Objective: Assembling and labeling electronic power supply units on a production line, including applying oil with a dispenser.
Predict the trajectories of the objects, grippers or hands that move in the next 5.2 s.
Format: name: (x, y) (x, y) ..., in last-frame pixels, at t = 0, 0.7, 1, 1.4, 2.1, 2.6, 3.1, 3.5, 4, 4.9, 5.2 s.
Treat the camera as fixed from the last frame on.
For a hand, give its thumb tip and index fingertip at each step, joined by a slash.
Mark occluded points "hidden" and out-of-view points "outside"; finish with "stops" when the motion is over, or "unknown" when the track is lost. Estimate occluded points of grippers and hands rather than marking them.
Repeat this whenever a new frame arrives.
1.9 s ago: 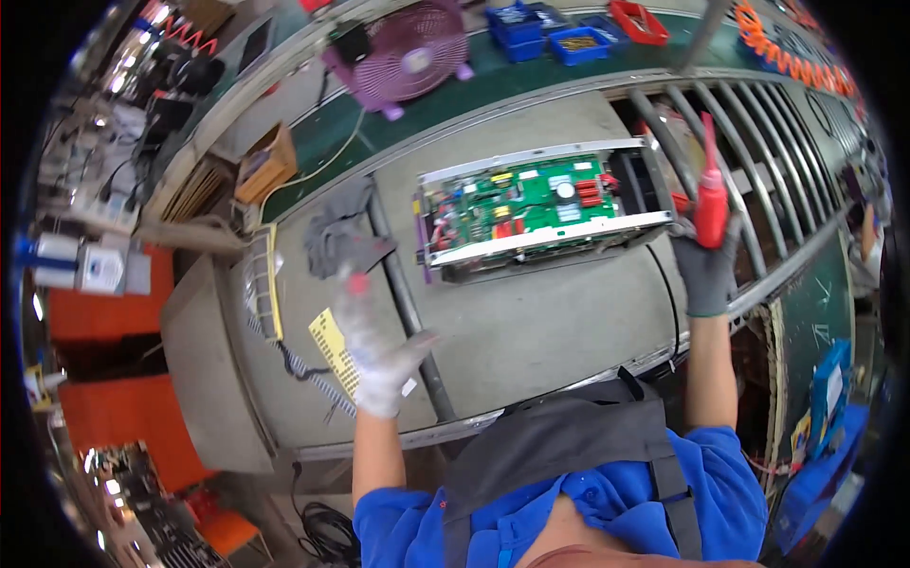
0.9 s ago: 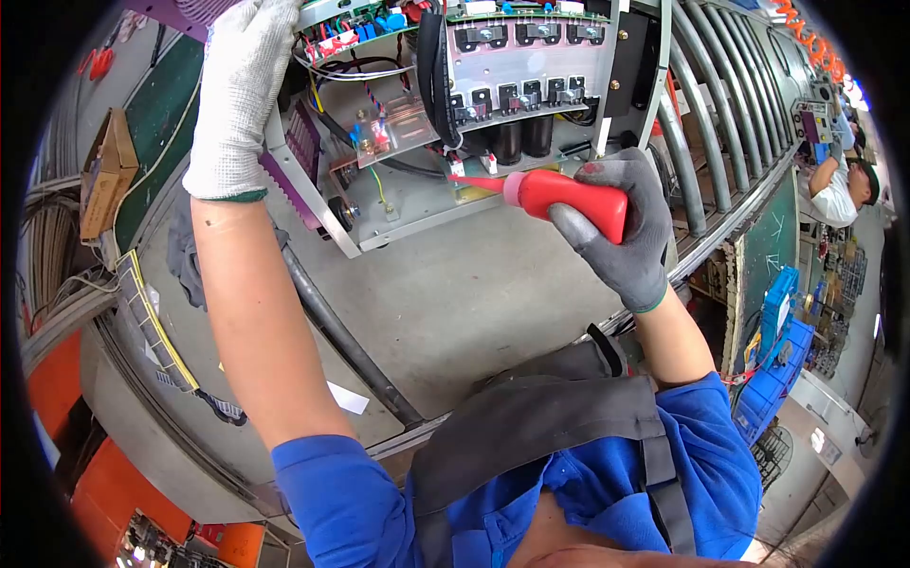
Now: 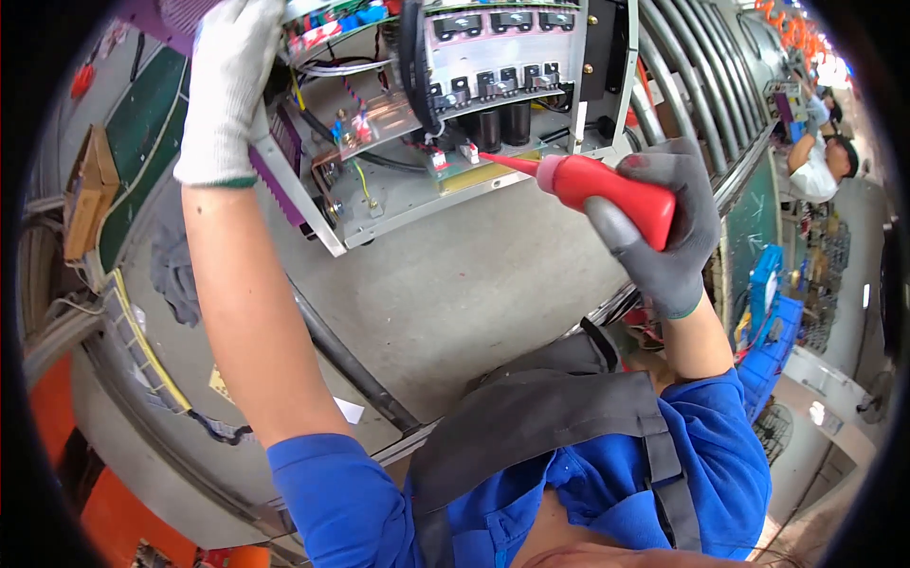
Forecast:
open power supply unit with green circuit board: (441, 99) (452, 71) (454, 72) (466, 68) (452, 89) (512, 166) (510, 190) (510, 190) (510, 190) (498, 181) (470, 189)
red squeeze dispenser bottle: (600, 192) (471, 122) (472, 132) (484, 134) (523, 143) (656, 271) (421, 437) (190, 325) (209, 336) stops
coiled black power cord: (646, 234) (646, 234) (646, 234) (646, 234) (646, 234) (646, 234) (646, 234) (646, 234) (617, 272) (649, 171) (645, 150)
left hand: outside outside outside outside outside (335, 237)/(321, 178) (423, 393)/(387, 363) (206, 317)/(197, 332) (376, 366)/(350, 347) (264, 268)/(210, 227) (173, 297)/(166, 229)
right hand: (595, 202)/(625, 167) (397, 169)/(383, 137) (399, 175)/(390, 145) (406, 178)/(398, 147) (469, 169)/(482, 135) (678, 236)/(639, 264) (482, 400)/(456, 381) (660, 283)/(652, 281) (602, 307)/(593, 291) (626, 106)/(611, 69) (623, 116)/(613, 80)

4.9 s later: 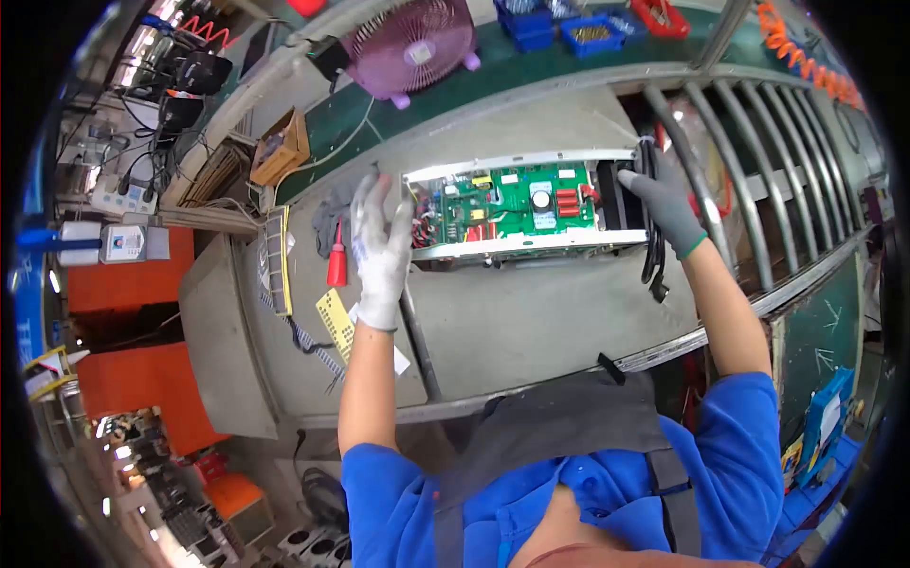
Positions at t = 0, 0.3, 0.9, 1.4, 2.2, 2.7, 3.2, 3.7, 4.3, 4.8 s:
open power supply unit with green circuit board: (523, 209) (519, 218) (523, 196) (520, 183) (525, 181) (507, 195) (515, 198) (532, 308) (560, 305) (547, 369)
coiled black power cord: (653, 227) (648, 208) (656, 204) (661, 191) (672, 189) (654, 176) (657, 187) (677, 271) (629, 260) (593, 253)
left hand: (400, 212)/(384, 186) (343, 218)/(356, 185) (367, 181)/(384, 175) (379, 230)/(391, 224) (386, 224)/(402, 221) (406, 236)/(418, 229) (414, 234)/(412, 217) (405, 315)/(425, 295) (432, 301)/(464, 296) (457, 438)/(491, 412)
right hand: (623, 174)/(623, 150) (625, 182)/(628, 158) (624, 141)/(626, 139) (613, 116)/(617, 121) (612, 107)/(611, 109) (598, 109)/(601, 114) (596, 119)/(598, 121) (651, 327)/(664, 291) (682, 261)/(690, 228) (601, 293)/(574, 268)

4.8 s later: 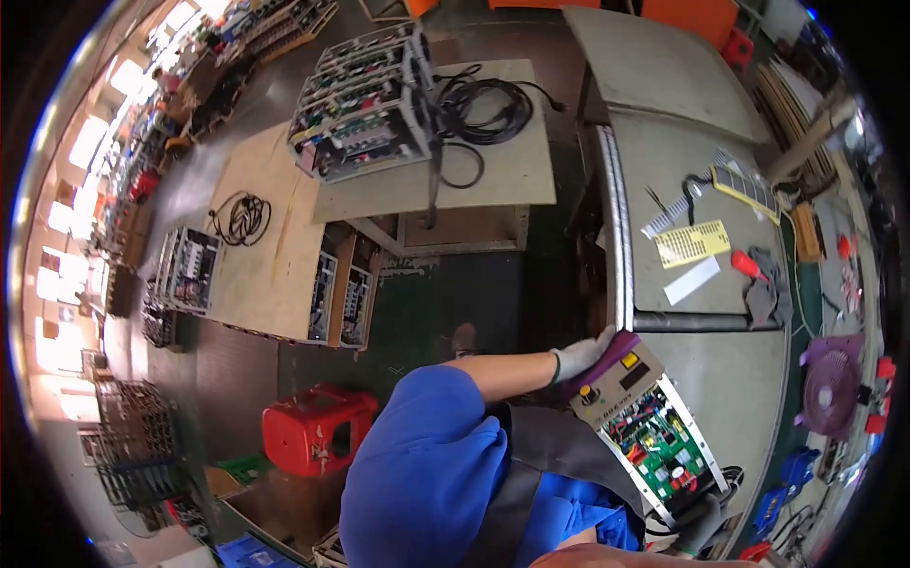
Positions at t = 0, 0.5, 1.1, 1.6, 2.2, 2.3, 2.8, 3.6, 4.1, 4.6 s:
open power supply unit with green circuit board: (647, 433) (381, 239) (371, 195) (358, 174) (359, 170) (360, 171) (367, 156) stops
coiled black power cord: (718, 490) (523, 221) (468, 151) (456, 156) (453, 147) (453, 148) (487, 190) (488, 135) (485, 142) (485, 142)
left hand: (614, 327)/(612, 362) (306, 210)/(332, 210) (315, 224)/(330, 223) (309, 196)/(322, 192) (307, 183)/(326, 183) (312, 179)/(331, 179) (282, 248)/(293, 252) (452, 120)/(473, 99) (595, 190)/(609, 196) (749, 318)/(764, 313)
right hand: (708, 496)/(720, 477) (499, 234)/(502, 221) (428, 137)/(432, 136) (423, 129)/(425, 129) (406, 123)/(432, 117) (404, 126)/(432, 118) (491, 153)/(496, 153) (450, 140)/(483, 129) (604, 382)/(606, 390) (642, 393)/(651, 418)

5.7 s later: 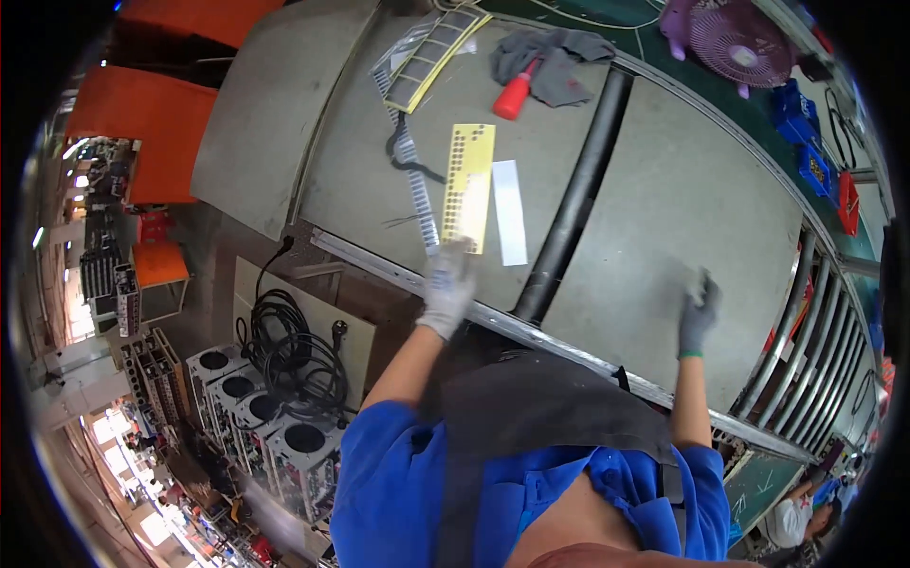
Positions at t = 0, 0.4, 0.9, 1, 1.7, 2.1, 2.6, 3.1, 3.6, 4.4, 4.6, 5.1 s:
metal tweezers: (404, 220) (432, 245) (445, 243) (442, 242) (604, 178) (776, 88) (774, 83) (757, 97) (763, 97) (771, 80) stops
small white barcode label: hidden hidden (438, 249) (437, 250) (579, 166) (777, 70) (775, 67) (752, 74) (761, 77) (772, 62) stops
left hand: (475, 263)/(468, 240) (418, 253)/(418, 245) (432, 265)/(432, 240) (431, 265)/(431, 241) (405, 251)/(412, 235) (390, 226)/(389, 210) (488, 110)/(489, 74) (545, 108)/(556, 74) (409, 155)/(393, 128) (416, 157)/(409, 127) (419, 157)/(413, 129) (422, 156)/(418, 129)
right hand: (691, 290)/(703, 273) (436, 256)/(426, 235) (458, 242)/(462, 239) (456, 242)/(460, 239) (601, 185)/(605, 179) (781, 97)/(776, 101) (782, 95)/(776, 98) (762, 106)/(762, 111) (764, 107)/(764, 114) (777, 92)/(773, 98) (774, 84)/(771, 88) (774, 91)/(771, 97)

